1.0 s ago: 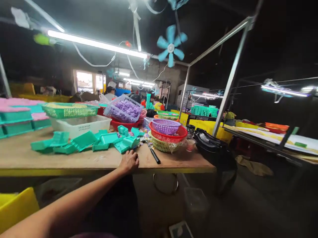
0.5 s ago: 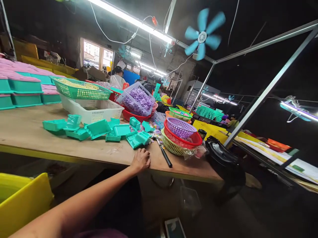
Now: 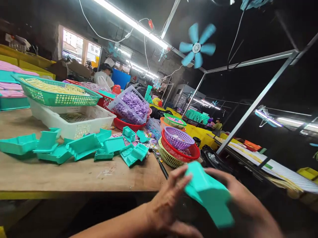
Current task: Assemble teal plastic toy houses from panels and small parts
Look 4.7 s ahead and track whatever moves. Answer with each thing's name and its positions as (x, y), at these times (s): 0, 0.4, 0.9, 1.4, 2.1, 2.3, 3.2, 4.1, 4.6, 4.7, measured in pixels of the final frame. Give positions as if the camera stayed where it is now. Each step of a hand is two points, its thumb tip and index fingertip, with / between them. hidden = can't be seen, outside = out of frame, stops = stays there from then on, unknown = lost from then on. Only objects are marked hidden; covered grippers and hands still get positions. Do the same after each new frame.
teal house half shell: (129, 156) (129, 156) (129, 156) (129, 156) (131, 158) (132, 158) (126, 169) (107, 168) stops
teal house half shell: (114, 145) (114, 145) (114, 145) (114, 145) (114, 145) (114, 145) (114, 145) (129, 141) (134, 173) (132, 174)
small teal house-shaped part: (140, 151) (140, 151) (143, 151) (149, 146) (145, 167) (153, 167) (155, 164) (153, 156) stops
shallow teal wall panel: (195, 185) (132, 138) (132, 138) (135, 149) stops
angular teal house section: (216, 202) (143, 139) (146, 138) stops
left hand: (194, 234)/(186, 174) (128, 144)/(126, 135) (126, 147)/(128, 139) (126, 147)/(127, 139) (130, 149)/(130, 143) (129, 149)/(129, 145) (124, 182)/(126, 150) (101, 183)/(108, 150) (110, 188)/(115, 149) (107, 186)/(112, 149)

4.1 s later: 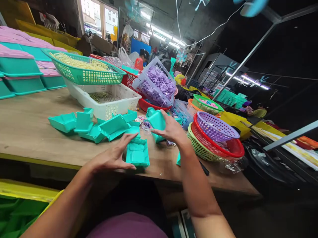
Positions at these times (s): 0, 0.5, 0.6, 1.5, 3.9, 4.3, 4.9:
teal house half shell: (138, 153) (139, 153) (138, 153) (153, 150) (152, 151) (152, 152) (156, 153)
teal house half shell: (158, 125) (163, 159) (161, 159) (169, 154) (161, 154) (161, 155) (162, 158)
left hand: (135, 168)/(138, 134) (143, 173)/(145, 135) (140, 170)/(142, 134) (162, 168)/(151, 132) (158, 166)/(152, 135) (157, 159)/(155, 136) (162, 164)/(155, 136)
right hand: (152, 133)/(160, 112) (162, 180)/(160, 144) (162, 178)/(159, 144) (169, 171)/(176, 142) (149, 172)/(166, 141) (166, 165)/(166, 142) (165, 158)/(167, 142)

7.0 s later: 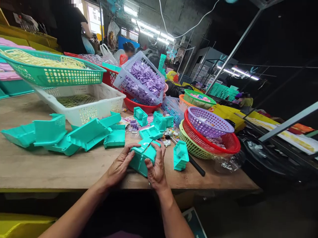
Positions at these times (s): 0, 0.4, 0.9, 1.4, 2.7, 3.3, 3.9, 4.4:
teal house half shell: (141, 153) (141, 151) (143, 154) (146, 159) (139, 152) (141, 150) (157, 149) (155, 150)
teal house half shell: (148, 159) (148, 157) (150, 159) (154, 167) (140, 163) (145, 163) (161, 156) (160, 157)
left hand: (133, 152)/(140, 145) (134, 150)/(139, 145) (139, 155)/(143, 148) (147, 186)/(144, 149) (144, 166)/(146, 149) (146, 168)/(140, 143) (159, 161)/(152, 151) (161, 163)/(152, 154)
right hand: (147, 160)/(151, 144) (148, 156)/(150, 143) (150, 161)/(153, 146) (148, 174)/(156, 142) (126, 174)/(139, 141) (159, 153)/(157, 138) (168, 140)/(154, 144) (166, 141)/(153, 143)

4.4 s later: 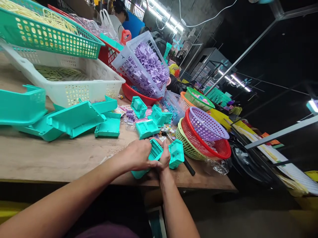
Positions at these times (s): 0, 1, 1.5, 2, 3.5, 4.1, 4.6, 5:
teal house half shell: (152, 147) (142, 156) (141, 159) (152, 149) (134, 150) (142, 147) (145, 147) (132, 154)
teal house half shell: (157, 155) (150, 165) (148, 167) (157, 155) (133, 163) (143, 158) (142, 162) (132, 170)
left hand: (158, 161)/(148, 150) (156, 133)/(157, 138) (159, 139)/(156, 139) (157, 163)/(150, 149) (134, 171)/(136, 133) (142, 163)/(146, 140) unknown

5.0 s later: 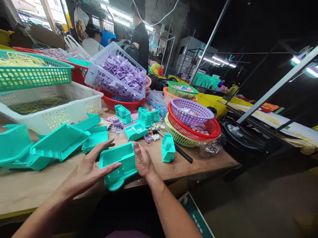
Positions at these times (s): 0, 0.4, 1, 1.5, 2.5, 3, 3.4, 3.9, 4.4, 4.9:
teal house half shell: (118, 159) (111, 148) (99, 148) (106, 148) hidden hidden hidden (101, 145) (107, 148) (110, 150)
teal house half shell: (121, 173) (116, 158) (104, 157) (110, 156) hidden hidden hidden (106, 154) (111, 156) (114, 160)
shallow teal wall panel: (136, 131) (128, 132) (132, 133) stops
angular teal house section: (148, 117) (148, 117) (148, 117) (148, 117) (143, 114) (112, 121) (117, 124) stops
left hand: (118, 163)/(116, 141) (108, 149)/(103, 139) (95, 150)/(86, 139) (105, 156)/(97, 140) unknown
right hand: (136, 143)/(127, 145) (125, 128)/(124, 130) (121, 131)/(125, 129) (117, 130)/(117, 132) (143, 115)/(144, 110) (116, 117)/(115, 110) (146, 121)/(146, 121) (145, 120)/(145, 120) (133, 159)/(134, 159) (133, 157)/(132, 157)

